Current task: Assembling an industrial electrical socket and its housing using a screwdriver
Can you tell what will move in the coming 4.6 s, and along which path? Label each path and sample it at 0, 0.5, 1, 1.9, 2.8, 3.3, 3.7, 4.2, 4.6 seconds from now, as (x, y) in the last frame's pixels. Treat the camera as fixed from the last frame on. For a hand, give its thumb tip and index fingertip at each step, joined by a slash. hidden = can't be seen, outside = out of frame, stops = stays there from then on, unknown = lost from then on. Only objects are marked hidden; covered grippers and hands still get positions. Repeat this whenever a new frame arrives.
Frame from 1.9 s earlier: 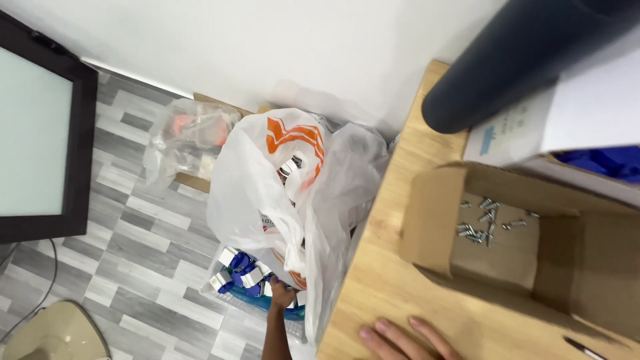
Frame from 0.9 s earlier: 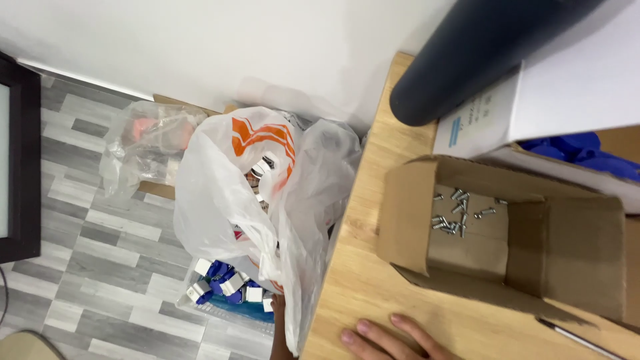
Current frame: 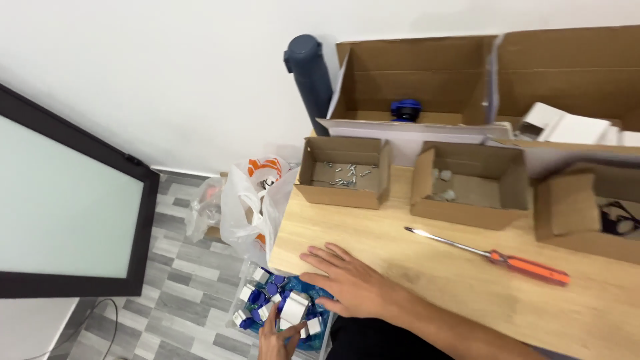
white socket housing with blue cap: (294, 308) (378, 296) (427, 253) (419, 256) stops
translucent white cable gland: hidden (383, 293) (423, 258) hidden hidden hidden hidden hidden hidden
left hand: (297, 334)/(306, 326) (377, 327)/(375, 332) (434, 277)/(417, 226) (428, 281)/(416, 232) (433, 283)/(417, 232) (435, 283)/(418, 232) (438, 283)/(419, 233) (433, 284)/(419, 232) (433, 285)/(420, 232)
right hand: (318, 303)/(303, 279) (402, 318)/(394, 289) (437, 281)/(437, 257) (422, 274)/(435, 263) (433, 276)/(435, 267) (448, 278)/(432, 277) (447, 277)/(432, 279) (446, 282)/(433, 278) (441, 280)/(441, 275)

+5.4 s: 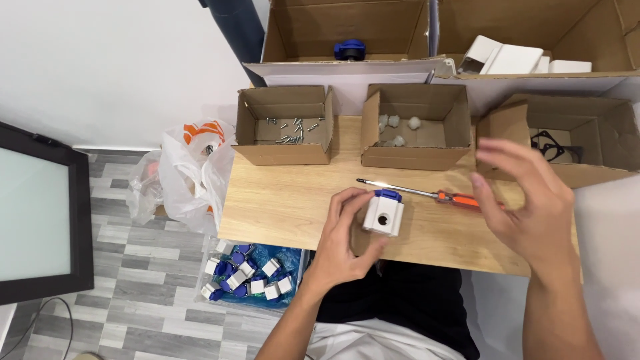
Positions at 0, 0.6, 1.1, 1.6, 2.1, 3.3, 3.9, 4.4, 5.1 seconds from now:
white socket housing with blue cap: (384, 212) (347, 203) (335, 208) (332, 213) (334, 214) stops
orange-handled screwdriver: (434, 195) (434, 198) (443, 243) (428, 252) (427, 254) (429, 249) (429, 256) (430, 254) (431, 250)
left hand: (386, 240)/(374, 195) (346, 224)/(360, 192) (354, 228)/(344, 192) (354, 221)/(346, 207) (356, 221)/(348, 209) stops
right hand: (474, 171)/(479, 157) (452, 215)/(454, 200) (470, 264)/(470, 248) (454, 273)/(452, 257) (455, 274)/(449, 257) (444, 274)/(445, 260) (463, 275)/(454, 267) (457, 281)/(460, 255) (467, 276)/(460, 256)

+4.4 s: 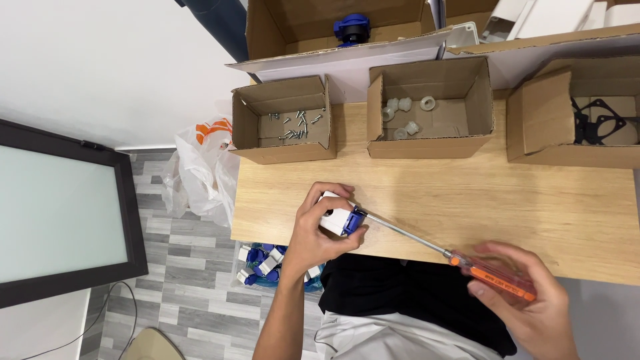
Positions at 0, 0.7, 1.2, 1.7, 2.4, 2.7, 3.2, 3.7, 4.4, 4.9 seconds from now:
white socket housing with blue cap: (341, 215) (340, 215) (339, 215) (338, 215) (335, 218) (334, 219) (330, 221) (319, 238) (284, 290) (284, 290)
orange-handled screwdriver: (448, 255) (449, 251) (451, 251) (454, 248) (454, 251) (455, 250) (456, 248) (485, 245) (464, 252) (488, 245)
small silver screw: hidden hidden hidden hidden (360, 210) (363, 210) (362, 210) (387, 188) (362, 216) (264, 121)
left hand: (365, 227)/(354, 210) (365, 228)/(353, 210) (364, 227)/(353, 210) (364, 228)/(353, 210) (363, 227)/(352, 210) (363, 227)/(352, 210) (362, 228)/(350, 211) (359, 236)/(342, 204) (362, 221)/(374, 210) (260, 125)/(256, 119)
right hand: (481, 284)/(484, 255) (493, 278)/(485, 255) (483, 283)/(489, 275) (492, 273)/(492, 254) (485, 278)/(492, 259) (491, 275)/(493, 257) (490, 281)/(499, 257) (533, 272)/(522, 254) (507, 276)/(490, 258) (523, 269)/(499, 254)

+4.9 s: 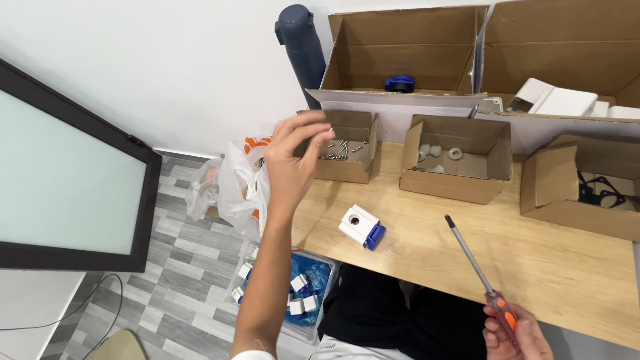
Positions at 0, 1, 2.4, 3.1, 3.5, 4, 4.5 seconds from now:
white socket housing with blue cap: (362, 227) (370, 209) (374, 204) (379, 206) stops
orange-handled screwdriver: (491, 292) (468, 300) (490, 298) (487, 295) (489, 291) (485, 296) (484, 295)
left hand: (327, 132)/(326, 127) (374, 217)/(384, 212) (381, 220)/(392, 213) stops
right hand: (523, 320)/(501, 304) (509, 317)/(503, 311) (528, 328)/(529, 304) (531, 310)/(524, 296) (523, 320)/(531, 320) (532, 309)/(519, 297) (523, 319)/(529, 288)

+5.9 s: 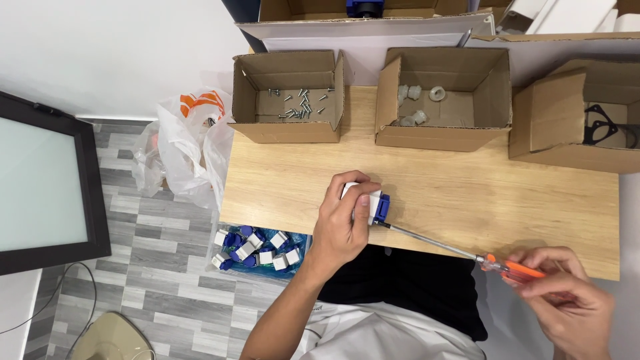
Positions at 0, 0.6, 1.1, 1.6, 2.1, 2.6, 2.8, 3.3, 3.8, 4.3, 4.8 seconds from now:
orange-handled screwdriver: (478, 259) (479, 258) (475, 262) (480, 260) (478, 261) (474, 264) (485, 270) (478, 269) (483, 264) (476, 262) (494, 261)
small silver screw: hidden hidden hidden hidden (378, 222) (377, 221) (378, 226) (384, 229) (387, 220) (389, 213) (391, 208)
left hand: (362, 195)/(377, 184) (363, 195)/(378, 185) (364, 196)/(378, 185) (364, 195)/(378, 184) (365, 195)/(379, 185) (364, 195)/(379, 185) (365, 196)/(379, 185) (380, 231)/(389, 220) (378, 221)/(378, 226) (382, 218)/(384, 222) (377, 227)/(376, 214)
right hand: (511, 285)/(524, 280) (512, 290)/(519, 279) (537, 274)/(507, 258) (515, 291)/(523, 282) (527, 281)/(511, 265) (524, 287)/(503, 265) (534, 289)/(517, 271) (527, 289)/(512, 272) (530, 286)/(517, 269) (523, 283)/(511, 267) (545, 284)/(529, 268)

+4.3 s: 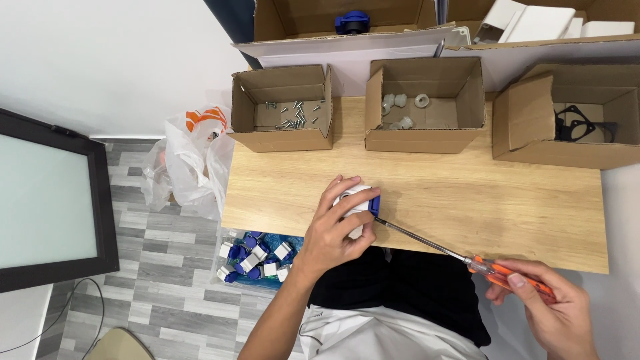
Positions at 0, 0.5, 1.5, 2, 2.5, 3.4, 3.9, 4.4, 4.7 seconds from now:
orange-handled screwdriver: (467, 261) (485, 260) (496, 249) (498, 242) (467, 262) (463, 262) (468, 261) (470, 253) (472, 254)
left hand: (370, 217)/(371, 221) (364, 225)/(362, 212) (258, 124)/(267, 104) (372, 234)/(380, 189) (361, 193)/(372, 189) (386, 238)/(380, 207) stops
right hand: (512, 280)/(500, 264) (534, 280)/(518, 265) (527, 274)/(519, 257) (531, 278)/(522, 256) (505, 293)/(504, 267) (504, 291)/(500, 270) (520, 278)/(496, 272) (508, 278)/(515, 248) (517, 268)/(508, 256)

